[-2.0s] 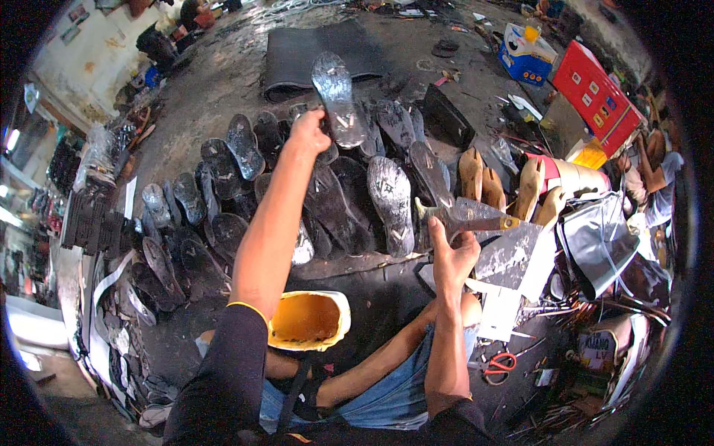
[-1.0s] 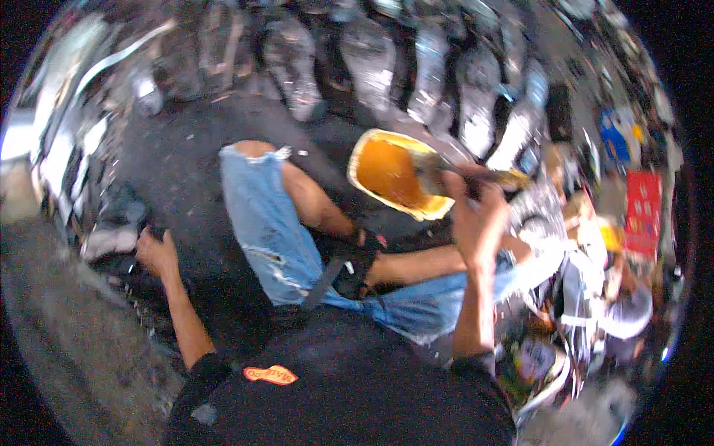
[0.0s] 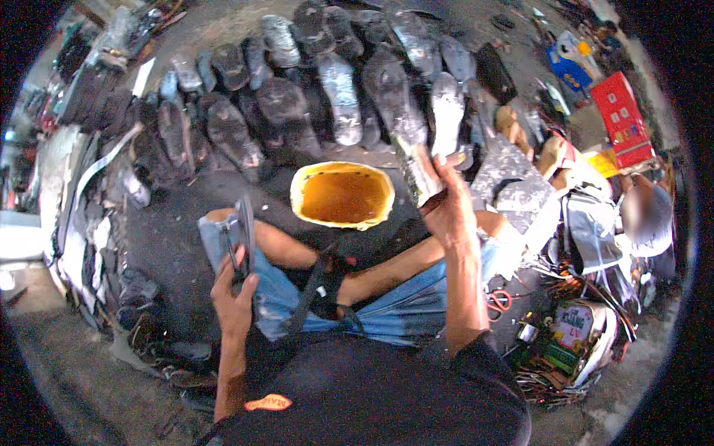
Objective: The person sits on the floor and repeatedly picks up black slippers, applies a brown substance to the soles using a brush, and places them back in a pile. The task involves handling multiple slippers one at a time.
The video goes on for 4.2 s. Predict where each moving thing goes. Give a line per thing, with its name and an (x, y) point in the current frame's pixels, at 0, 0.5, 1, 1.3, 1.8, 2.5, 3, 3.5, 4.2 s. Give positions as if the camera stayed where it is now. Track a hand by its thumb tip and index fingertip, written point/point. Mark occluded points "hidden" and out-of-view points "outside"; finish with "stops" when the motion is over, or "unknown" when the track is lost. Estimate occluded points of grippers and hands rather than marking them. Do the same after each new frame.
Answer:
wooden-handled glue brush: (424, 175) (311, 241) (439, 106) (375, 222) (291, 320) (404, 147) (442, 115) (394, 101) (491, 152)
black slipper: (242, 243) (282, 235) (309, 237) (299, 193) (301, 180) (305, 178) (325, 198) (336, 208) (349, 19)
left hand: (249, 278)/(246, 253) (263, 261)/(292, 247) (294, 275)/(305, 243) (257, 218)/(287, 196) (277, 209)/(289, 181) (275, 212)/(299, 199) (271, 217)/(312, 208) (275, 233)/(315, 213) (330, 17)/(334, 17)
right hand: (440, 156)/(428, 152) (296, 238)/(301, 216) (372, 132)/(389, 123) (317, 263)/(329, 246) (297, 287)/(304, 267) (351, 186)/(368, 175) (391, 120)/(409, 129) (383, 128)/(402, 116) (462, 138)/(461, 144)

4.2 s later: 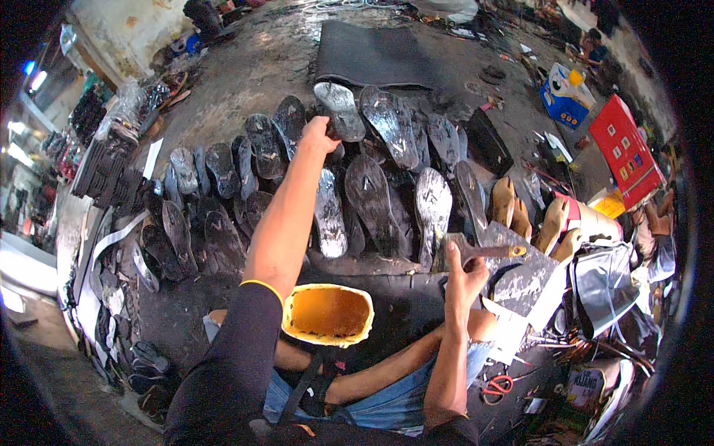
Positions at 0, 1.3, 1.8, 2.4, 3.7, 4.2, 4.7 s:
wooden-handled glue brush: (482, 251) (395, 287) (408, 295) (290, 361) (345, 331) (273, 426) (374, 318)
black slipper: (339, 110) hidden (341, 128) stops
black slipper: hidden (178, 399) (237, 350) (280, 343) (283, 299) (284, 304) (200, 250)
left hand: (319, 113)/(323, 112) (183, 400)/(180, 401) (248, 377)/(243, 356) (251, 360)/(289, 355) (255, 311)/(269, 284) (267, 326)/(279, 296) (187, 251)/(201, 232)
right hand: (450, 242)/(451, 245) (386, 288)/(395, 283) (422, 279)/(411, 274) (279, 352)/(282, 340) (291, 364)/(304, 352) (277, 393)/(302, 388) (344, 329)/(354, 321)

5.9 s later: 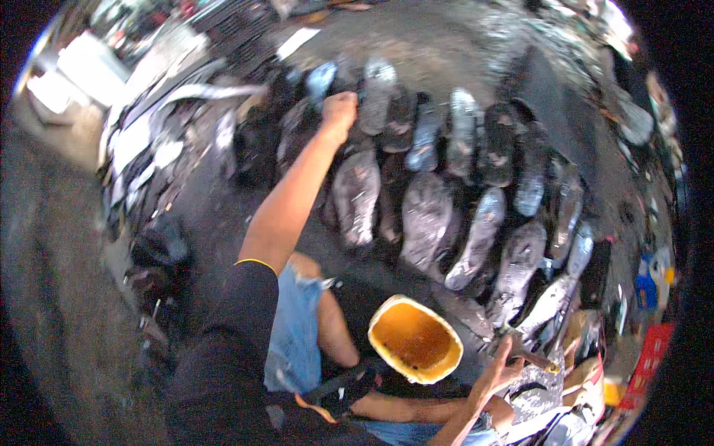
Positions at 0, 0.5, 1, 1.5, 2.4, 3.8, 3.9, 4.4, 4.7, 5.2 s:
wooden-handled glue brush: (522, 353) (509, 364) (483, 366) (510, 377) (541, 365) (481, 388) (531, 368) (494, 375) (543, 362) (535, 374)
black slipper: hidden (177, 305) (236, 308) (351, 375) (387, 407) (417, 382) (417, 391) (389, 377) (306, 63) (320, 70)
left hand: (363, 100)/(362, 98) (190, 308)/(176, 300) (237, 319)/(236, 297) (298, 323)/(345, 330) (321, 344)/(364, 356) (380, 344)/(399, 331) (385, 354)/(397, 335) (369, 359)/(377, 334) (269, 72)/(293, 59) (305, 72)/(307, 74)
right hand: (515, 343)/(515, 344) (501, 364)/(509, 359) (483, 366)/(483, 363) (491, 376)/(493, 365) (495, 363)/(510, 355) (424, 416)/(438, 408) (465, 396)/(476, 388) (468, 366)/(484, 363) (521, 345)/(525, 348) (514, 353)/(518, 357)

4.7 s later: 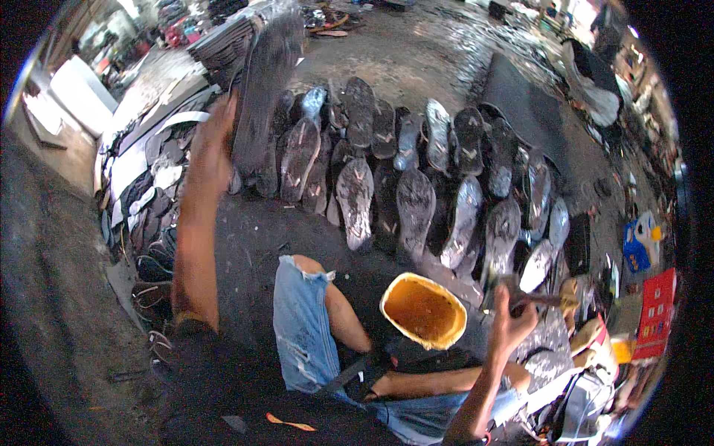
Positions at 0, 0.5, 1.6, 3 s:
wooden-handled glue brush: (530, 298) (529, 314) (466, 285) (451, 299)
black slipper: (266, 95) (269, 101) hidden (333, 170)
black slipper: hidden hidden (151, 278) (368, 330)
left hand: (239, 105)/(257, 92) (257, 105)/(258, 106) (155, 278)/(140, 278) (327, 326)/(371, 329)
right hand: (503, 289)/(509, 292) (502, 303)/(508, 307) (456, 286)/(462, 283) (410, 318)/(434, 311)

